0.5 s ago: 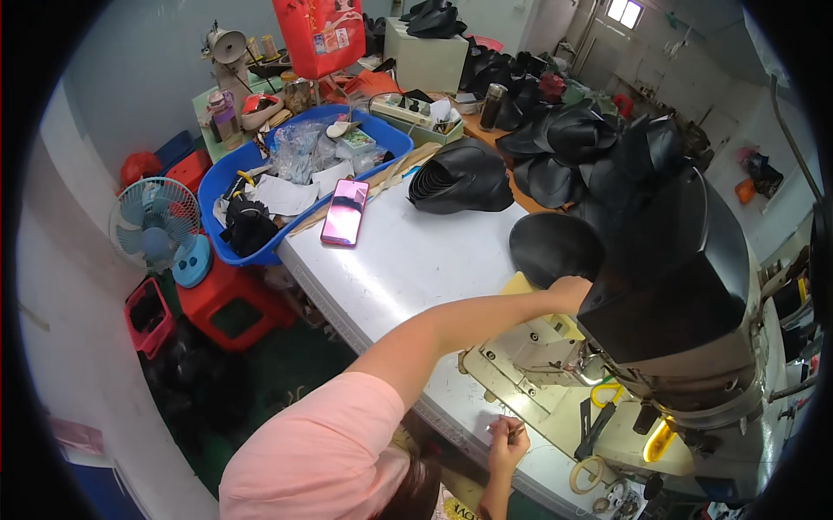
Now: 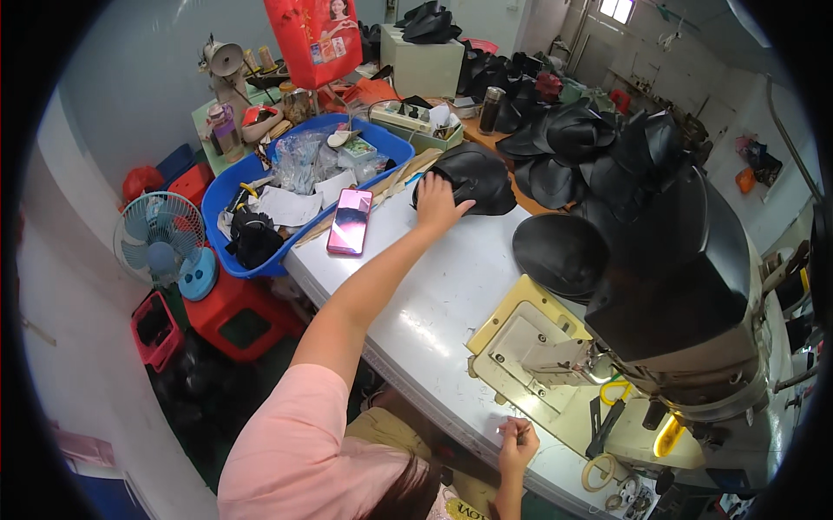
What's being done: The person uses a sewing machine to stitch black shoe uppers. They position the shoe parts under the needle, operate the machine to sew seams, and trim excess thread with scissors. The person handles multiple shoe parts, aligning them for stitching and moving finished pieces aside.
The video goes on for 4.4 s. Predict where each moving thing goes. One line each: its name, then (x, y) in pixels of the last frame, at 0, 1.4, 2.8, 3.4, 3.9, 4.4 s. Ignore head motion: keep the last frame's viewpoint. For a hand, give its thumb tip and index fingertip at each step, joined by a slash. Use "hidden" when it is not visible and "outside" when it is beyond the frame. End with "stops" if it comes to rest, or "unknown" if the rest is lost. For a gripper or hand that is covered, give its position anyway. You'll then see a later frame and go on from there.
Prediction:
black leather shoe upper: (449, 182) (416, 271) (508, 387) (518, 394) (526, 381) (539, 399)
metal thread snips: (518, 430) hidden (541, 434) (575, 415) (576, 407) (592, 412)
black leather strap: hidden (590, 423) (493, 430) (520, 416) (517, 393) (512, 355)
left hand: (469, 202)/(446, 182) (364, 265)/(394, 259) (515, 419)/(513, 423) (517, 419)/(519, 412) (524, 401)/(525, 393) (579, 364)/(589, 342)
right hand: (512, 424)/(509, 423) (587, 446)/(597, 447) (529, 423)/(533, 425) (534, 430)/(541, 406) (533, 409)/(543, 388) (570, 395)/(580, 385)

